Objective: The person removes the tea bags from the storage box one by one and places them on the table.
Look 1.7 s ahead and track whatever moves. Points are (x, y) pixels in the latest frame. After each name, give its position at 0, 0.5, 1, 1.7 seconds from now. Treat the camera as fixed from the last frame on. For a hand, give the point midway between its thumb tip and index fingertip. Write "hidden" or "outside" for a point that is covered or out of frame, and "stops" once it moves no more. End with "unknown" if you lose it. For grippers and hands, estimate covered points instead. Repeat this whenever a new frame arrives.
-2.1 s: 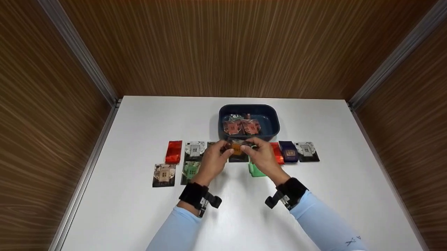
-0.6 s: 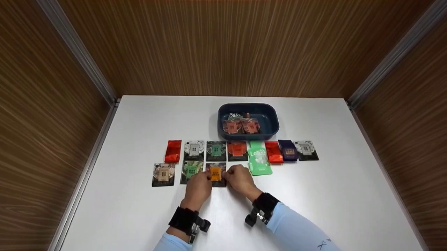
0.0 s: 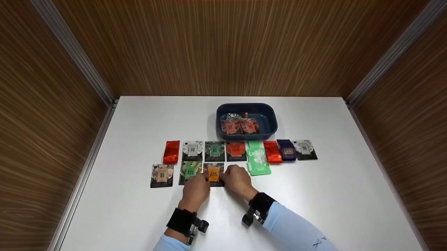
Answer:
left hand: (212, 179) (213, 177) (217, 165) unknown
right hand: (228, 175) (229, 174) (234, 164) unknown

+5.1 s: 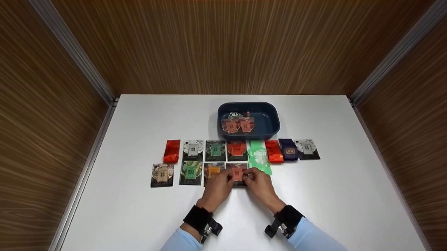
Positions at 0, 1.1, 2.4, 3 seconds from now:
left hand: (236, 176) (237, 178) (234, 138) unknown
right hand: (248, 174) (247, 171) (251, 140) unknown

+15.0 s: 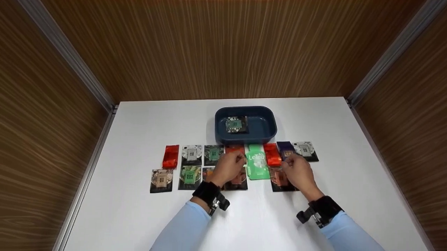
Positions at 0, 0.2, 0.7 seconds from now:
left hand: (248, 158) (244, 148) unknown
right hand: (288, 161) (272, 155) unknown

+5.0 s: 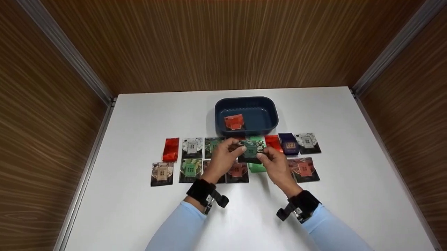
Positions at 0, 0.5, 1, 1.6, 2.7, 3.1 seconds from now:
dark green floral tea bag: (251, 151) (263, 162) (331, 166) (325, 169) stops
left hand: (248, 147) (251, 160) (249, 163) (250, 164) (240, 148) unknown
right hand: (263, 153) (277, 157) (343, 161) (339, 165) (290, 140) unknown

